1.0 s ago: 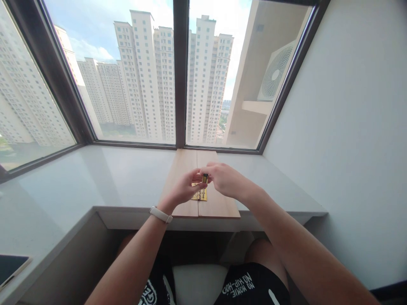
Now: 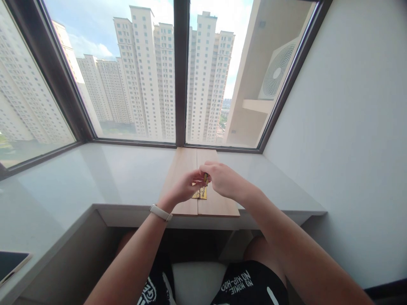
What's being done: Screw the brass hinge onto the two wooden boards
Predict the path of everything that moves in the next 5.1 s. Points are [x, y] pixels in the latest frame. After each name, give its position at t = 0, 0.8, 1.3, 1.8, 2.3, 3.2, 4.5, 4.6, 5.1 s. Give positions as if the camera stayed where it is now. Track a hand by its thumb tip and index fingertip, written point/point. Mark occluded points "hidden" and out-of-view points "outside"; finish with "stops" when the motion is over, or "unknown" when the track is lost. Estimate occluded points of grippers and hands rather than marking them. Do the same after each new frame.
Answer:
yellow and black screwdriver: [205, 179] [206, 178] [207, 174] [206, 178] [207, 172] [206, 170] [207, 176] [207, 176] [206, 173]
right hand: [212, 178]/[205, 181] [211, 178]/[203, 178] [200, 172]/[209, 174] [211, 177]/[204, 176] [200, 171]/[209, 172] [201, 171]/[209, 171] [213, 175]/[206, 173] [214, 177]/[205, 175] [204, 168]/[209, 171]

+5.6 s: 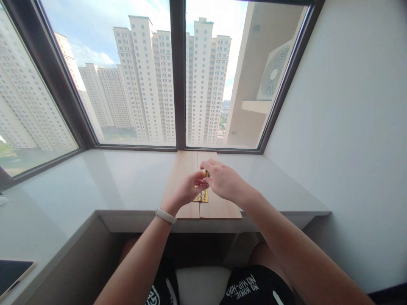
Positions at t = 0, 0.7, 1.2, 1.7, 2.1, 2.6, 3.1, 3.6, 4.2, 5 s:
yellow and black screwdriver: [207, 176] [208, 181] [207, 180] [207, 181] [208, 182] [237, 183] [237, 201] [227, 196] [151, 194] [151, 194]
light wooden board: [184, 173] [184, 173] [184, 173] [184, 173] [184, 173] [184, 173] [184, 173] [184, 173] [183, 180] [169, 179]
light wooden board: [216, 201] [216, 201] [216, 201] [216, 201] [216, 201] [216, 201] [216, 201] [216, 201] [214, 182] [201, 183]
left hand: [210, 185]/[209, 183] [211, 185]/[213, 181] [213, 187]/[210, 182] [210, 191]/[210, 185] [205, 197]/[207, 197] [193, 177]/[193, 177] [191, 175]/[189, 176] [172, 185]/[172, 181] [172, 194]/[169, 188] [159, 195]/[156, 189]
right hand: [207, 177]/[204, 174] [214, 179]/[206, 178] [205, 174]/[211, 173] [211, 183]/[204, 175] [214, 184]/[204, 177] [249, 185]/[248, 182] [244, 211]/[245, 212] [231, 202]/[234, 207] [229, 190]/[229, 189] [216, 196]/[216, 190]

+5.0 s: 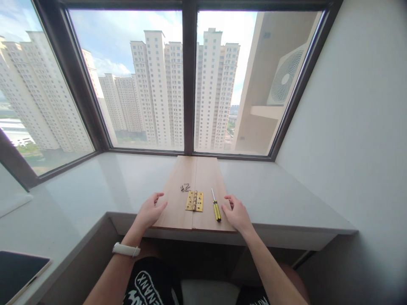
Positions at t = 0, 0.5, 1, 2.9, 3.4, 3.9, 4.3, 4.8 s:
light wooden board: [179, 190] [146, 187] hidden [115, 197] [124, 190] [129, 187] [131, 185] [161, 190]
light wooden board: [209, 191] [178, 189] [164, 187] [141, 196] [159, 186] [159, 186] [167, 187] [195, 191]
left hand: [167, 202]/[164, 195] [134, 197]/[132, 193] unknown
right hand: [224, 206]/[224, 199] [190, 204]/[191, 197] [172, 202]/[173, 195] [173, 261]/[175, 246] [157, 227]/[165, 206] [156, 225]/[165, 205] [169, 227]/[176, 206] [205, 233]/[207, 212]

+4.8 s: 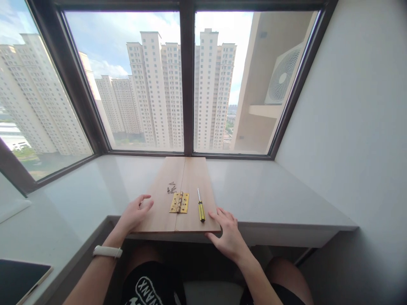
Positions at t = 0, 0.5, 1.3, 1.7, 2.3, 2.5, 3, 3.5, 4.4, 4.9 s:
brass hinge: [180, 202] [180, 202] [180, 202] [180, 202] [212, 201] [213, 201] [213, 200] [213, 200] [218, 173] [218, 165]
light wooden board: [164, 192] [186, 195] [195, 191] [193, 185] stops
light wooden board: [196, 192] [218, 195] [227, 191] [233, 193] stops
left hand: [152, 202]/[151, 198] [177, 205]/[173, 200] [188, 202]/[183, 197] [208, 196]/[205, 190] [211, 196]/[207, 189] [213, 197]/[208, 190] [210, 193]/[206, 189] [212, 200]/[209, 197] [212, 175]/[212, 170] [216, 169]/[214, 164]
right hand: [208, 234]/[209, 212] [238, 237]/[236, 216] [247, 230]/[245, 211] [231, 201]/[234, 204] [222, 206]/[219, 201] [222, 206]/[220, 202] [220, 207]/[221, 202] [221, 207]/[221, 203] [226, 175]/[226, 177] [228, 169]/[227, 170]

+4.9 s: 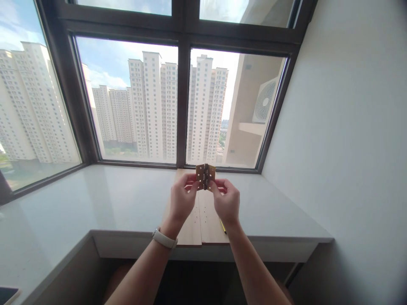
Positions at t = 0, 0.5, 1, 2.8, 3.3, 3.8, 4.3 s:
brass hinge: [205, 177] [209, 178] [207, 183] [200, 218] [200, 212] stops
left hand: [201, 181]/[200, 177] [202, 182]/[201, 176] [201, 186]/[200, 182] [199, 217]/[197, 218] [195, 210]/[195, 208] [196, 216]/[196, 208] [196, 220]/[200, 218]
right hand: [212, 181]/[211, 182] [217, 180]/[216, 182] [215, 184]/[214, 188] [206, 216]/[208, 219] [207, 211]/[208, 214] [202, 215]/[202, 210] [201, 220]/[197, 216]

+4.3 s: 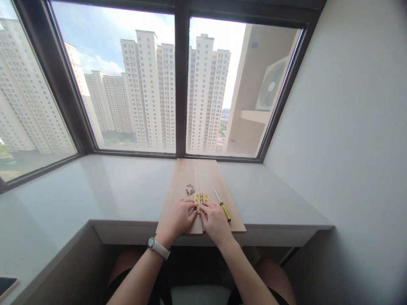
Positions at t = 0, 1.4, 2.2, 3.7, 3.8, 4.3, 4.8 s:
small metal screw: hidden hidden hidden hidden [192, 186] [198, 191] [198, 193]
left hand: [198, 210]/[201, 209] [198, 211]/[200, 209] [197, 207]/[197, 202] [190, 186]/[192, 186] [191, 186]/[193, 186] [198, 192]/[198, 192] [198, 194]/[198, 194]
right hand: [203, 211]/[198, 206] [203, 211]/[198, 206] [202, 212]/[198, 207] [226, 213]/[227, 209] [226, 213]/[226, 209] [233, 206]/[232, 203] [233, 207]/[231, 203]

